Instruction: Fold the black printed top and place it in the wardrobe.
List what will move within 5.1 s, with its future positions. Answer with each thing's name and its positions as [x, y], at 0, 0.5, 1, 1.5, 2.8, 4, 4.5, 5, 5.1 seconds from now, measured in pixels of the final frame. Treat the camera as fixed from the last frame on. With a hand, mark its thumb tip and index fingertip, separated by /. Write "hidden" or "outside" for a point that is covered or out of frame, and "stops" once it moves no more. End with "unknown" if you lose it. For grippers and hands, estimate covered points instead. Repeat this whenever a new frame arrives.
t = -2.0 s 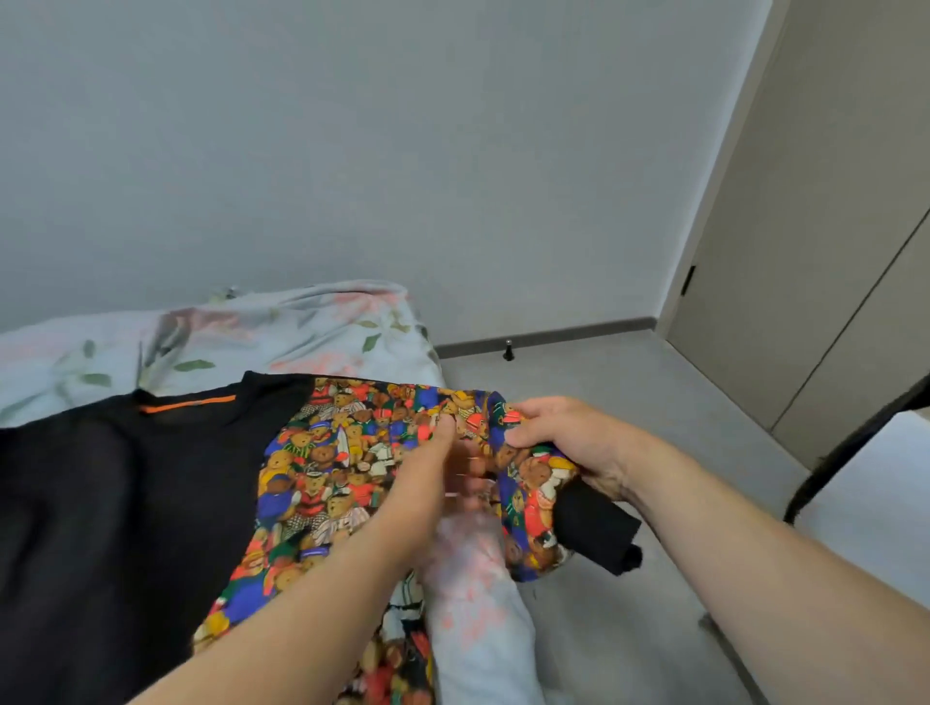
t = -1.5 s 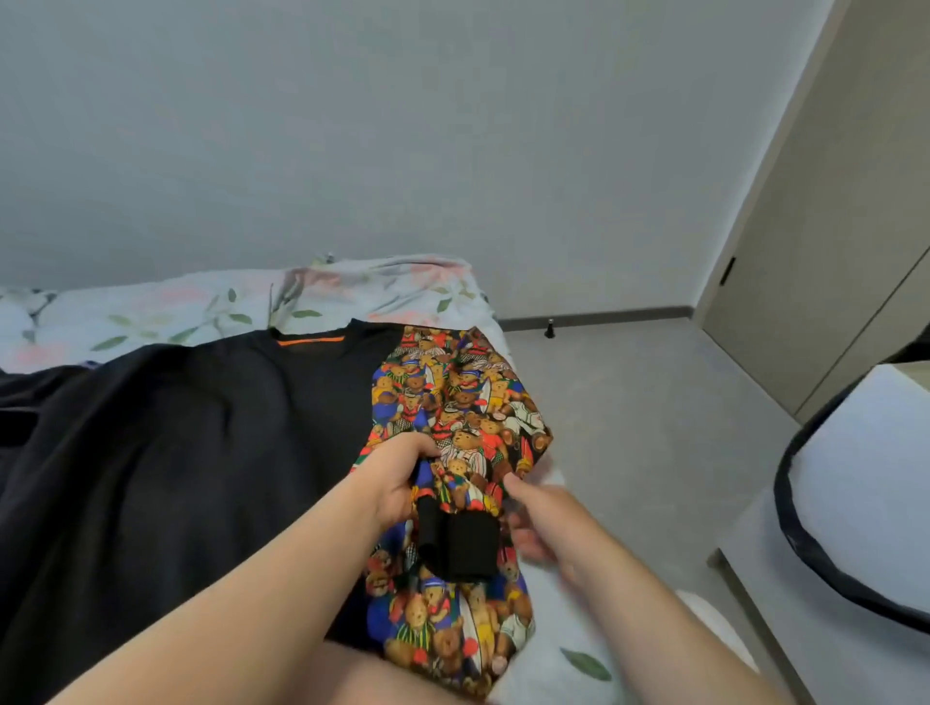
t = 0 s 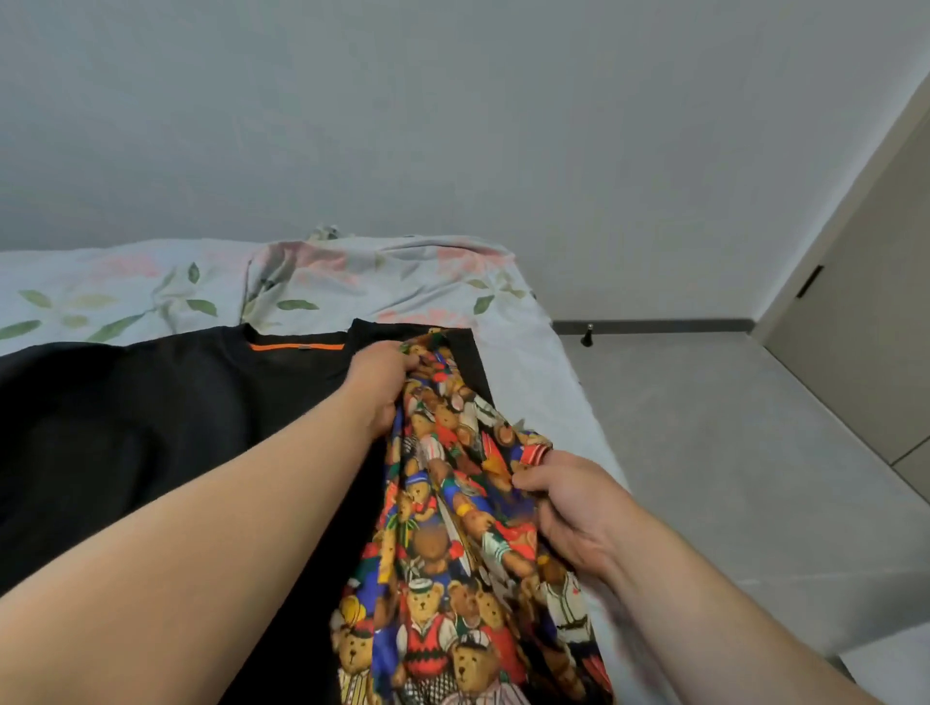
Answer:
black top with teddy-bear print: [283, 538] [276, 564] [277, 593] [247, 589] [152, 674] outside outside outside outside
left hand: [416, 368]/[428, 358] [391, 405]/[397, 414] [445, 442]/[437, 452] [449, 555]/[447, 543] [37, 656]/[7, 570] unknown
right hand: [506, 488]/[486, 465] [467, 530]/[443, 501] [554, 433]/[540, 447] [550, 554]/[530, 565] outside/[259, 605] outside outside outside outside

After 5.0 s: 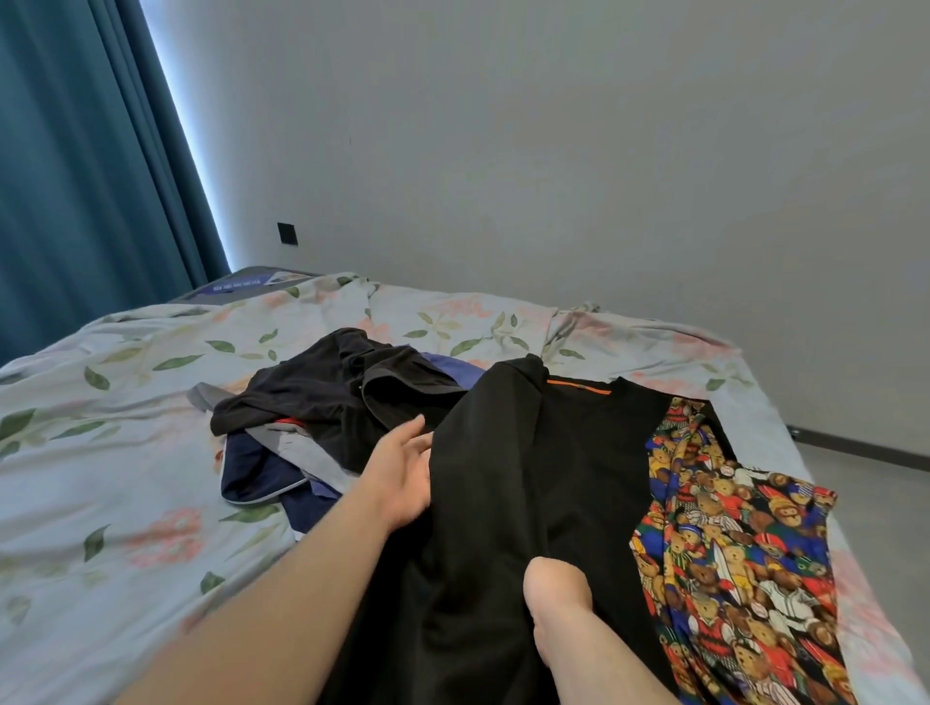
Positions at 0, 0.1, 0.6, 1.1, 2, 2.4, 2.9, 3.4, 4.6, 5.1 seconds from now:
black top with teddy-bear print: [574, 538] [574, 524] [557, 505] [526, 472] [557, 506] [561, 540] [550, 558] [579, 566] [776, 592] [740, 595]
left hand: [431, 423]/[459, 437] [443, 400]/[476, 421] [428, 369]/[445, 382] [427, 377]/[443, 381] [420, 411]/[434, 420] [396, 622]/[397, 619] [353, 593]/[331, 585] [397, 581]/[402, 568] [859, 590]/[838, 561] unknown
right hand: [532, 573]/[534, 568] [535, 565]/[541, 554] [530, 444]/[535, 464] [513, 382]/[509, 392] [507, 481]/[510, 457] [483, 600]/[461, 559] [436, 637]/[420, 584] [333, 687]/[387, 643] outside outside

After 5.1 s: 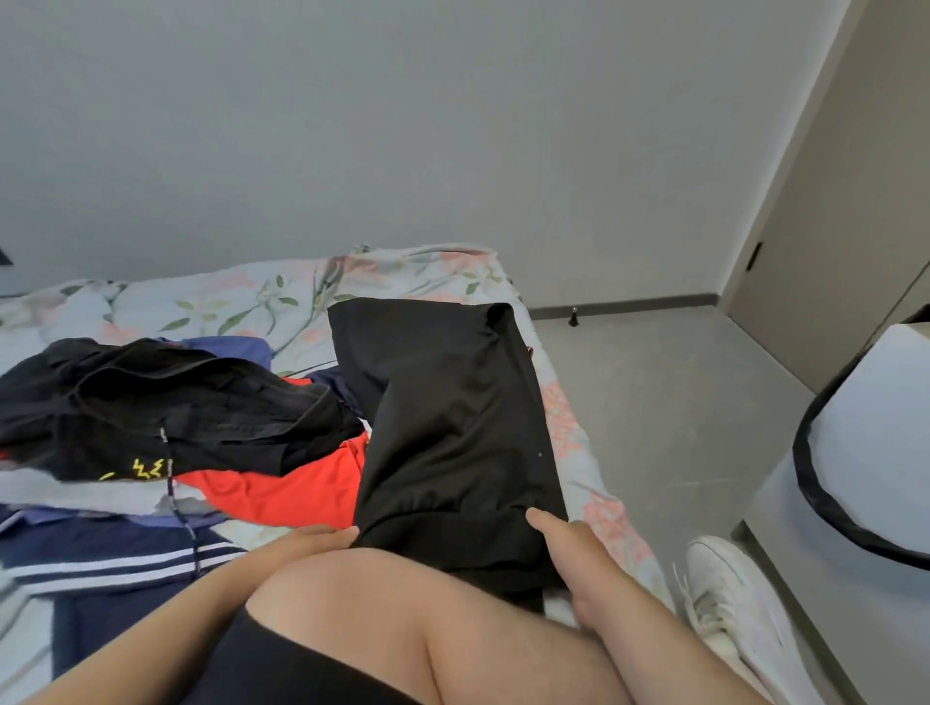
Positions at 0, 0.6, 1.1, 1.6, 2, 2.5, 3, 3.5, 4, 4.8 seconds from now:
black top with teddy-bear print: [450, 443] [427, 424] [403, 462] [400, 435] [406, 472] [420, 472] [446, 444] [457, 447] [451, 450] [444, 419]
right hand: [525, 505]/[534, 525] [525, 478]/[525, 442] [586, 440]/[529, 400] [530, 417]/[514, 390] [530, 430]/[523, 441] [495, 457]/[502, 448] [509, 368]/[500, 378] [507, 360]/[510, 385] [473, 440]/[487, 401] [550, 488]/[533, 458]

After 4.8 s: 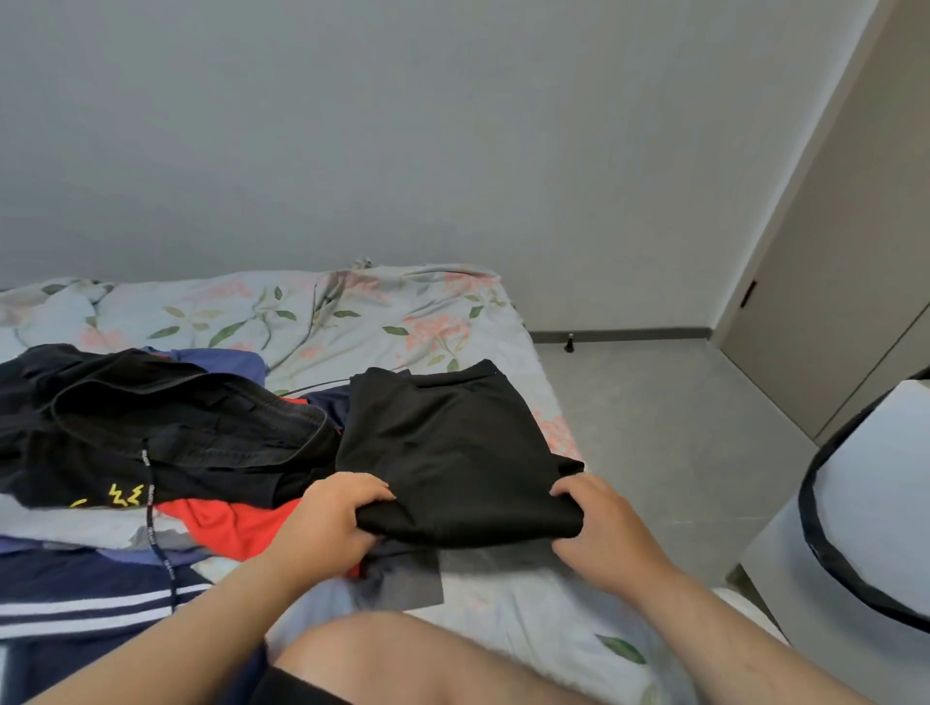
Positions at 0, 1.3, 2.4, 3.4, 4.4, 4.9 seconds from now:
black top with teddy-bear print: [453, 458] [456, 466] [453, 465] [465, 536] [454, 546] [456, 548]
left hand: [370, 544]/[404, 504] [413, 392]/[415, 397] [477, 391]/[479, 377] [484, 513]/[475, 491] [423, 523]/[416, 469] [396, 512]/[363, 503]
right hand: [564, 537]/[546, 505] [454, 455]/[437, 425] [439, 527]/[406, 483] [546, 556]/[517, 529] [486, 539]/[504, 474] [516, 513]/[539, 506]

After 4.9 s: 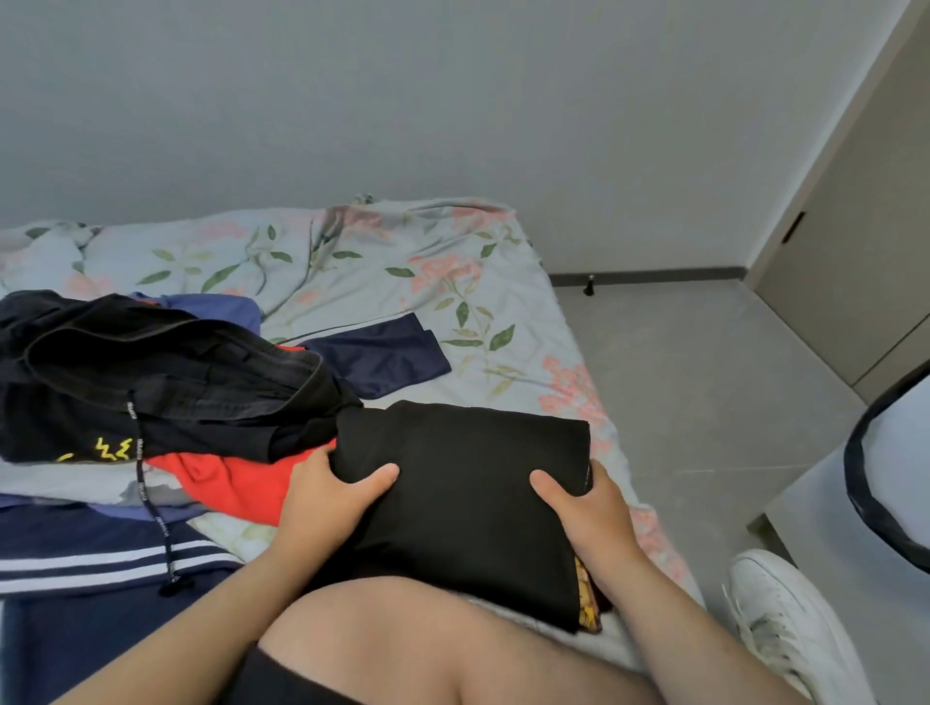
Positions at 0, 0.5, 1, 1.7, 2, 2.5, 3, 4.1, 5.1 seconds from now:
black top with teddy-bear print: [465, 506] [466, 504] [614, 511] hidden hidden outside outside hidden hidden
left hand: [399, 469]/[364, 458] [385, 486]/[393, 452] [470, 478]/[472, 395] unknown
right hand: [532, 471]/[557, 462] [555, 490]/[552, 461] [807, 487]/[770, 435] unknown

